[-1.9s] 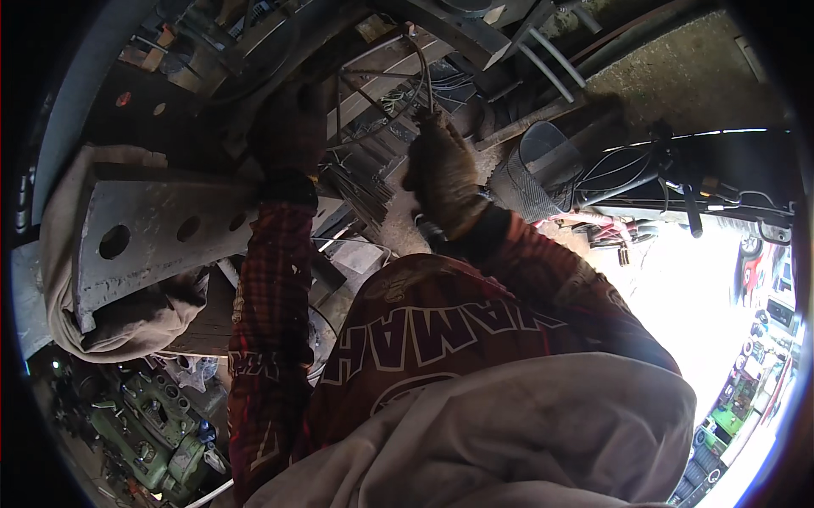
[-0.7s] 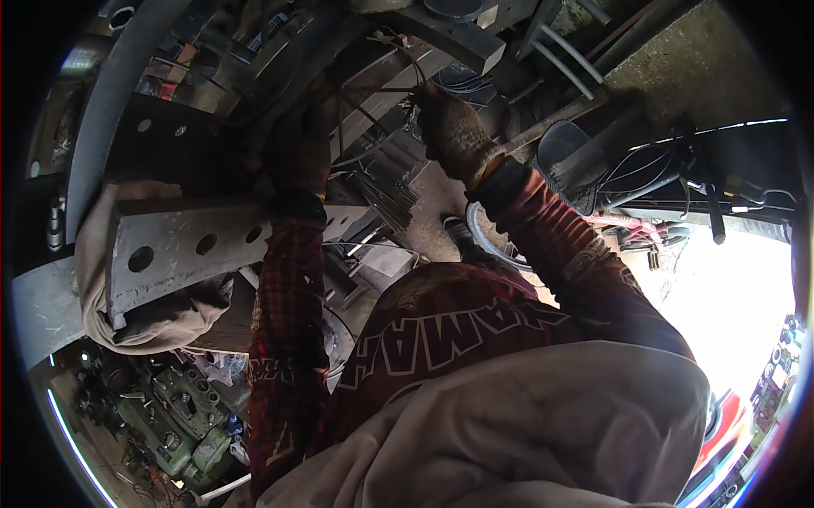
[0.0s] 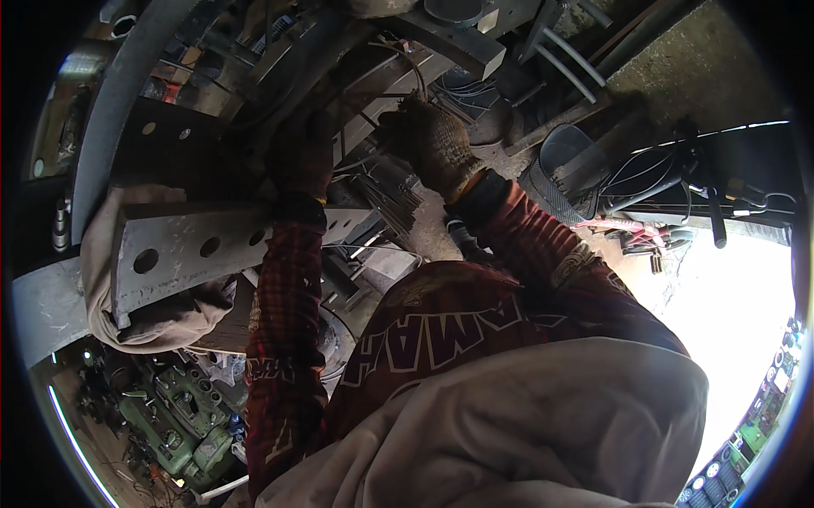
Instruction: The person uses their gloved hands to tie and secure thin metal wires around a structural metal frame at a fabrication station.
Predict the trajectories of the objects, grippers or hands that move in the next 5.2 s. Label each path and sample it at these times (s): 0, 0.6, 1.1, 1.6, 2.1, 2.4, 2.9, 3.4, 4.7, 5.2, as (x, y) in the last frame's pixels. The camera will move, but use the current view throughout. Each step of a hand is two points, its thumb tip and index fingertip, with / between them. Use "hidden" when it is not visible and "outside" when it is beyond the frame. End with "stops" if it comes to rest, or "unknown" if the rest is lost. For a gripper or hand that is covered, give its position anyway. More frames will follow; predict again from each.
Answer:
curved thin metal rod: (421, 81) (420, 73) (437, 92) (447, 96) (457, 100) (457, 106) (457, 106) (447, 98) (416, 77) (429, 97)
left hand: (326, 118)/(315, 115) (329, 126)/(326, 126) (397, 123)/(381, 104) (421, 170)/(422, 147) (483, 179)/(460, 167) (477, 189)/(460, 172) (475, 190)/(462, 180) (470, 188)/(460, 172) (390, 171)/(394, 142) (420, 152)/(420, 128)
right hand: (391, 123)/(387, 108) (424, 81)/(400, 95) (426, 130)/(419, 127) (442, 183)/(439, 145) (471, 132)/(466, 138) (473, 134)/(464, 150) (467, 129)/(458, 142) (445, 112)/(433, 112) (418, 73)/(396, 88) (434, 103)/(405, 107)

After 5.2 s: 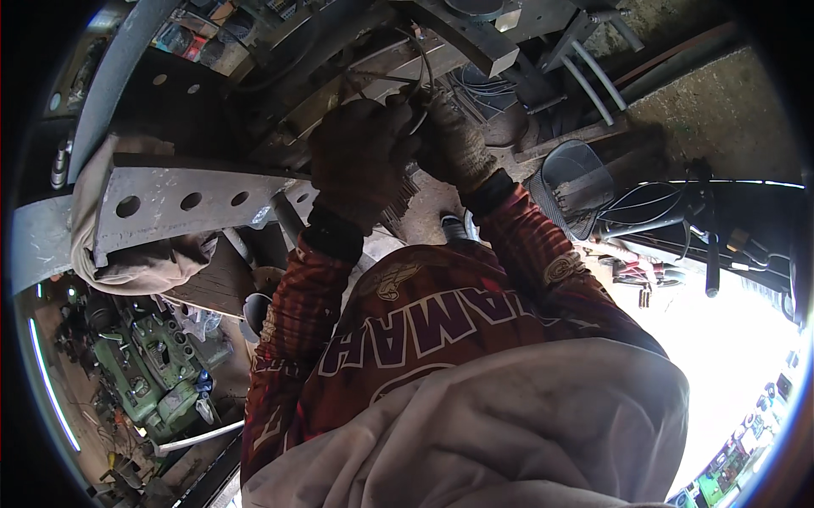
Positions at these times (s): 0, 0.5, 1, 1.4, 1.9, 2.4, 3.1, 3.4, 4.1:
curved thin metal rod: (430, 84) (423, 77) (426, 76) (423, 67) (424, 66) (423, 66) (420, 65) (430, 67) (429, 72)
left hand: (411, 137)/(414, 113) (396, 137)/(396, 125) (407, 118)/(395, 97) (402, 126)/(394, 110) (421, 112)/(400, 112) (413, 120)/(388, 117) (416, 124)/(391, 123) (396, 141)/(378, 140) (397, 134)/(392, 118)
right hand: (435, 90)/(407, 90) (408, 104)/(396, 98) (412, 108)/(399, 97) (402, 94)/(391, 93) (414, 115)/(408, 87) (397, 105)/(398, 96) (415, 77)/(402, 101) (419, 82)/(413, 95) (415, 89)/(403, 109)

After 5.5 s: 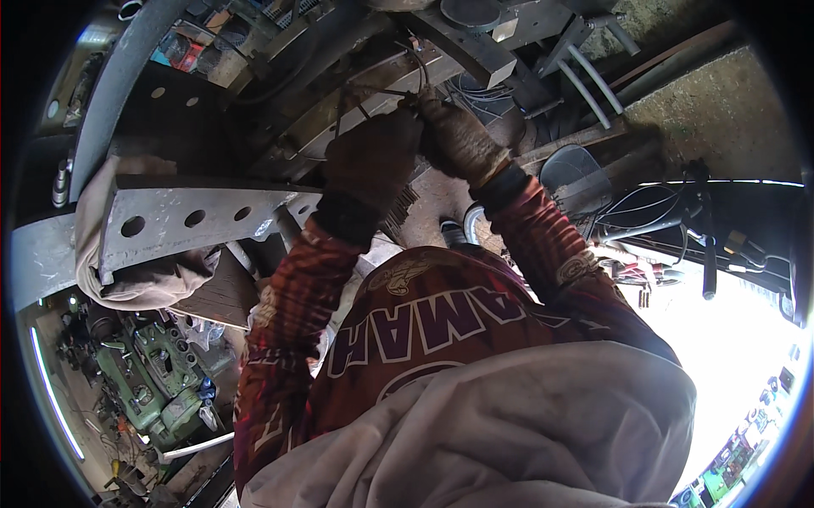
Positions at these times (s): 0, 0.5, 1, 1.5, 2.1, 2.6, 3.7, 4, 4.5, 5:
curved thin metal rod: (426, 79) (420, 75) (422, 72) (419, 73) (416, 65) (419, 70) (424, 76) (421, 75) (419, 72) (425, 76)
left hand: (410, 129)/(397, 131) (406, 125)/(391, 126) (420, 113)/(408, 107) (416, 116)/(401, 112) (413, 103)/(400, 94) (416, 111)/(404, 106) (445, 133)/(423, 113) (432, 135)/(412, 115) (428, 129)/(407, 120) (394, 153)/(379, 142)
right hand: (408, 129)/(406, 111) (400, 119)/(398, 106) (412, 126)/(411, 101) (412, 120)/(407, 100) (406, 128)/(405, 96) (415, 122)/(409, 92) (422, 139)/(408, 112) (411, 135)/(404, 107) (409, 130)/(398, 115) (431, 103)/(426, 77)

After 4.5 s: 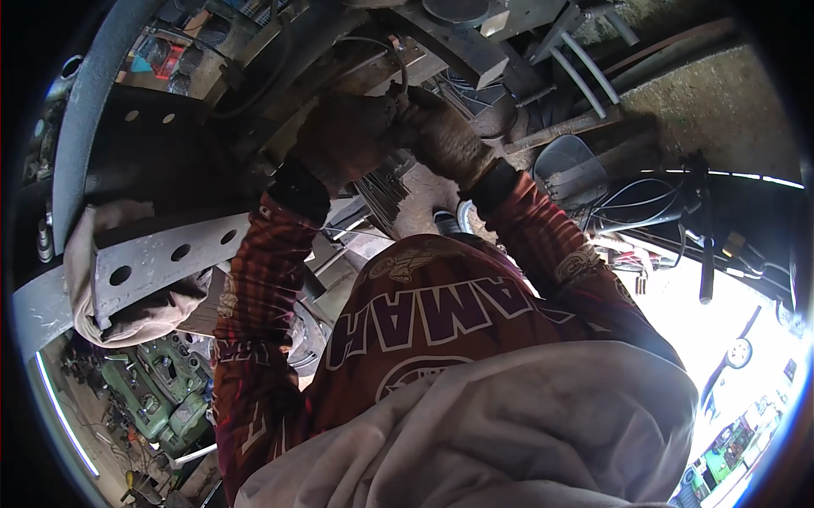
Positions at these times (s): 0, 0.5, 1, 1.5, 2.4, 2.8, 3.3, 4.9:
curved thin metal rod: (403, 74) (410, 78) (438, 90) (422, 84) (412, 81) (409, 87) (409, 86) (406, 79)
left hand: (415, 136)/(392, 127) (379, 165)/(363, 154) (412, 177)/(365, 144) (382, 173)/(381, 155) (390, 155)/(379, 144) (376, 146)/(359, 151) (364, 151)/(345, 151) (414, 122)/(395, 114)
right hand: (395, 135)/(384, 120) (417, 108)/(411, 81) (436, 113)/(430, 115) (417, 110)/(406, 121) (405, 121)/(399, 120) (382, 145)/(381, 121) (370, 123)/(369, 118) (397, 129)/(390, 110)

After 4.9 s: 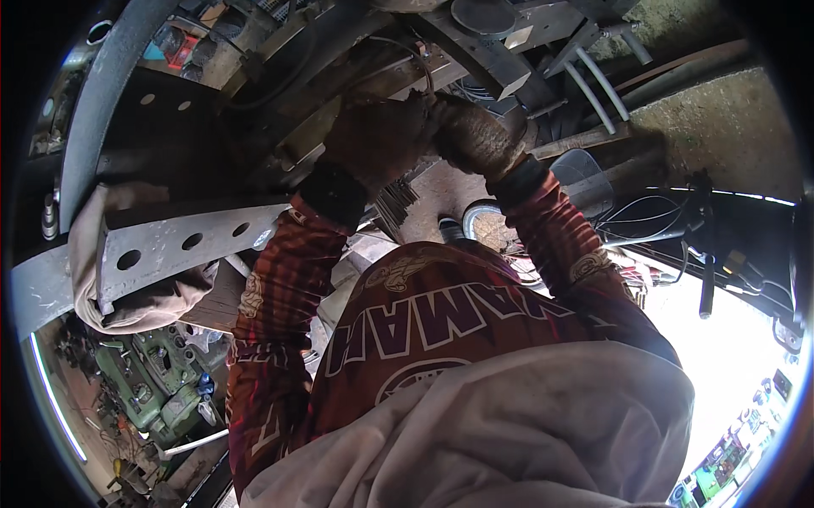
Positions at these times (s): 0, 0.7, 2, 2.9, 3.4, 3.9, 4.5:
curved thin metal rod: (430, 84) (429, 78) (235, 264) (258, 366) (276, 354) (271, 349) (268, 332)
flat steel bar tool: hidden hidden hidden (253, 330) (275, 287) (314, 248) (325, 231)
curved thin metal rod: hidden hidden hidden (269, 368) (269, 368) (263, 355) (266, 337)
left hand: (436, 127)/(417, 118) (431, 128)/(407, 122) (263, 358)/(258, 332) (266, 413)/(276, 383) (274, 378)/(279, 362) (291, 349)/(289, 341) (294, 329)/(284, 327)
right hand: (418, 132)/(412, 113) (420, 135)/(417, 99) (268, 211)/(275, 236) (260, 344)/(254, 329) (288, 310)/(292, 289) (351, 285)/(351, 264) (369, 274)/(369, 260)

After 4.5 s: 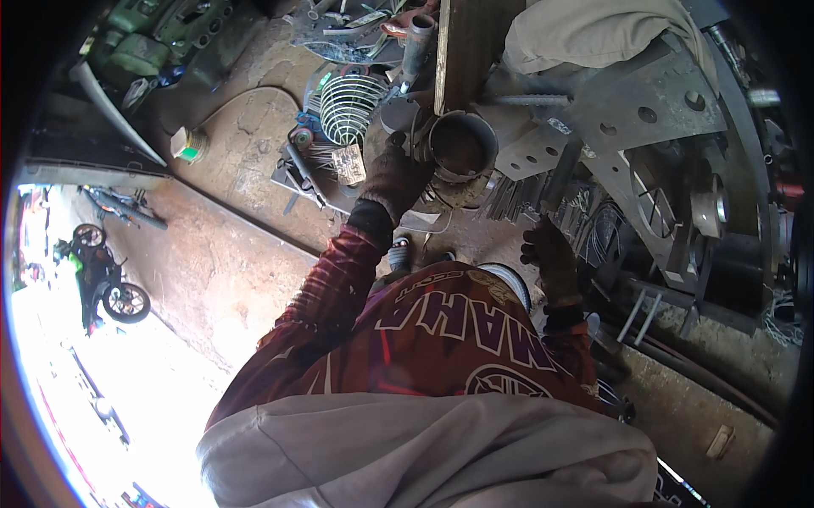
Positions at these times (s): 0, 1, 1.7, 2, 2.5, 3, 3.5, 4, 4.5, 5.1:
curved thin metal rod: (413, 127) (307, 2) hidden hidden hidden hidden hidden hidden hidden hidden
curved thin metal rod: (411, 127) (306, 2) hidden hidden hidden hidden hidden hidden hidden hidden
left hand: (430, 159)/(408, 143) (319, 39)/(320, 24) outside outside (317, 146)/(318, 145) (330, 155)/(333, 152) (329, 156)/(333, 153) (357, 160)/(359, 159) (319, 180)/(308, 175) (317, 169)/(309, 155)
right hand: (540, 227)/(535, 218) (486, 273)/(482, 277) (454, 287)/(461, 287) (446, 274)/(453, 277) (437, 293)/(441, 297) (432, 319)/(434, 322) (439, 313)/(441, 313) (439, 299)/(439, 306) (440, 314)/(439, 314) (438, 310)/(437, 313)

